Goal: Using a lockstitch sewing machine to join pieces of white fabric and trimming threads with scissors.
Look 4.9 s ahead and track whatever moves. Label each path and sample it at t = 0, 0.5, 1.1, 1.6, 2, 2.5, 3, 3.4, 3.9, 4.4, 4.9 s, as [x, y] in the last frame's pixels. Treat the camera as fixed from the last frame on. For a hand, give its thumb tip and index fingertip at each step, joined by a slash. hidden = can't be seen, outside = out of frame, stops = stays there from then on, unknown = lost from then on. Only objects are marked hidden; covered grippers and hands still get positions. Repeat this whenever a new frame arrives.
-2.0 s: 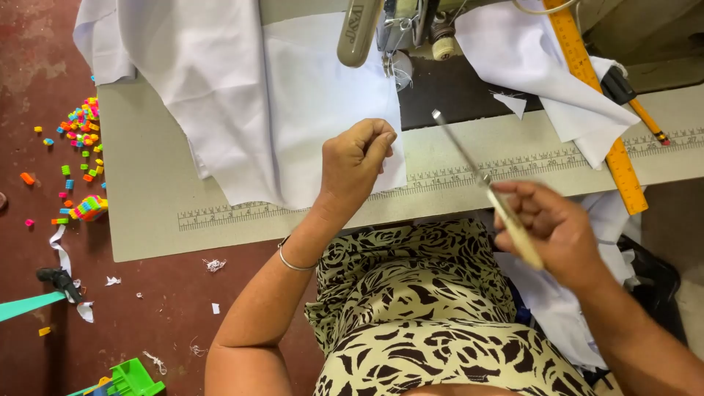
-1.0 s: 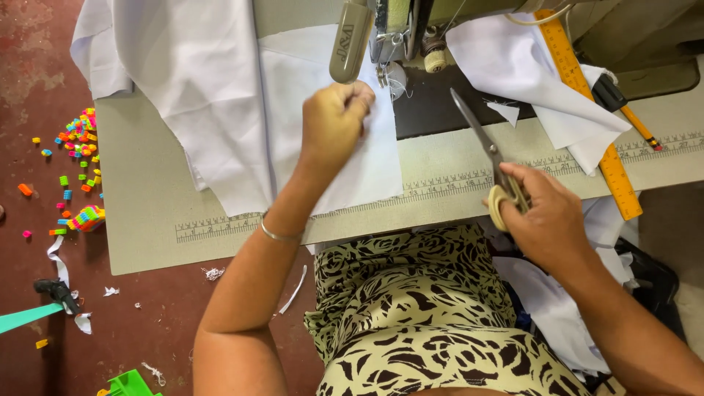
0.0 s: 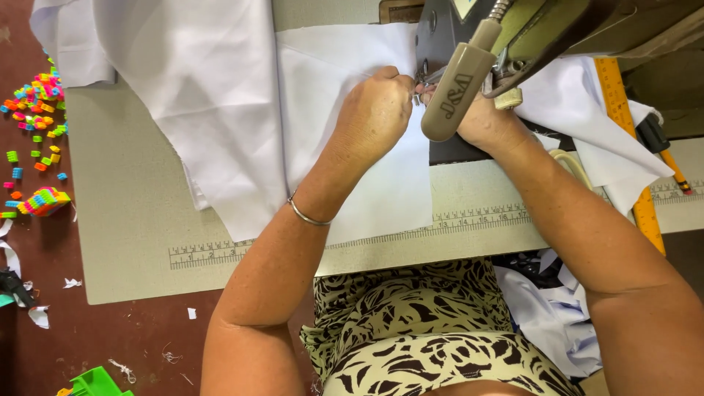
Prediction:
right hand: [420, 86]/[436, 91] [421, 91]/[435, 95] [420, 93]/[431, 96] [425, 96]/[435, 99] [424, 94]/[432, 98] [423, 94]/[430, 97] [426, 96]/[432, 98] stops

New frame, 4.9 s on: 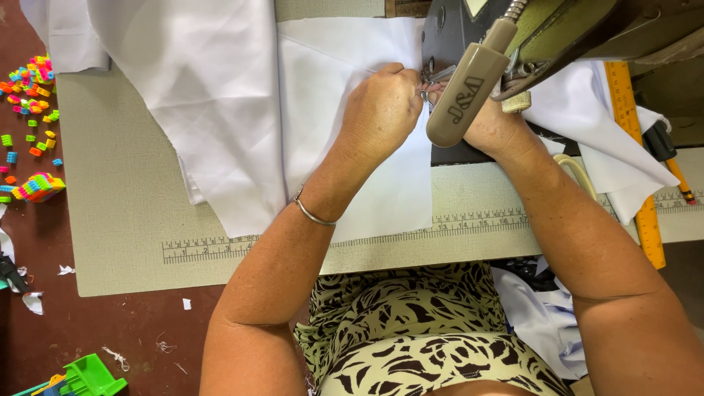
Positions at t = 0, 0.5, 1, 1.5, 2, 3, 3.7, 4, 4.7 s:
right hand: [435, 96]/[436, 97] [437, 94]/[437, 95] [434, 93]/[433, 93] [431, 93]/[429, 93] [430, 94]/[431, 93] [432, 95]/[433, 94] [429, 96]/[434, 96] [426, 97]/[435, 103] [416, 95]/[437, 109]

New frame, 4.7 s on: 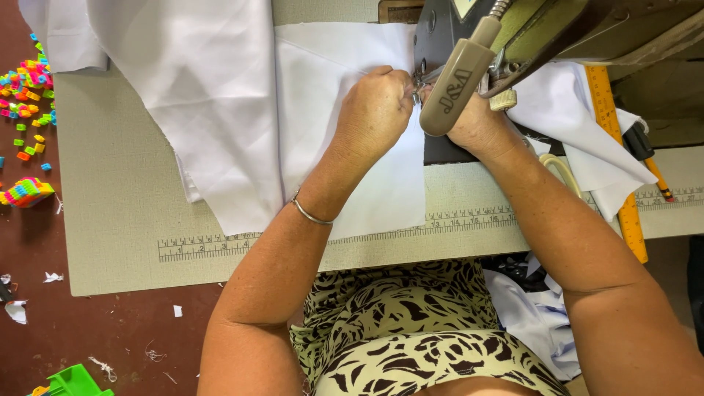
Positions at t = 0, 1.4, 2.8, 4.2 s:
white sewing thread: [417, 91] [435, 142] [415, 92] [416, 92]
left hand: [396, 98]/[408, 97] [433, 141]/[431, 148] [406, 90]/[408, 94] [406, 90]/[406, 95]
right hand: [407, 96]/[427, 109] [445, 142]/[442, 146] [419, 95]/[413, 96] [421, 99]/[415, 99]

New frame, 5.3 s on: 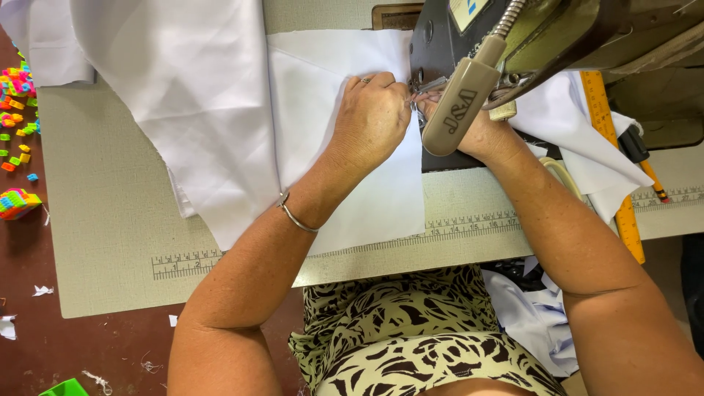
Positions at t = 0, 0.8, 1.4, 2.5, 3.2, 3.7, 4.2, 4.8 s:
scissors with cream handles: [553, 167] [553, 167] [527, 155] [489, 178] [481, 173] [515, 150] stops
right hand: [419, 97]/[414, 89] [425, 94]/[422, 79] [542, 211]/[544, 178] [516, 220]/[497, 186] [477, 203]/[479, 165] [449, 111]/[444, 95] [415, 102]/[412, 97] [413, 104]/[414, 99]

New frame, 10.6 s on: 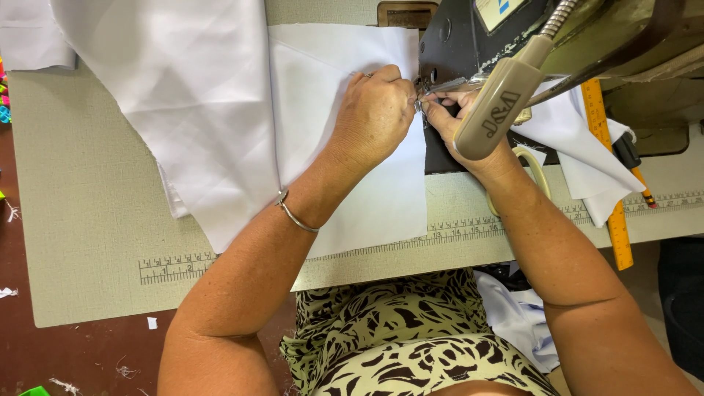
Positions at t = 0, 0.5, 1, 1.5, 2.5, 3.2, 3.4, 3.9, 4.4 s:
left hand: [411, 95]/[411, 102] [406, 96]/[412, 102] [400, 97]/[406, 114] [403, 99]/[411, 112] [399, 99]/[406, 114] [402, 99]/[411, 112] [399, 105]/[407, 119] [399, 106]/[402, 123] [402, 104]/[412, 113]

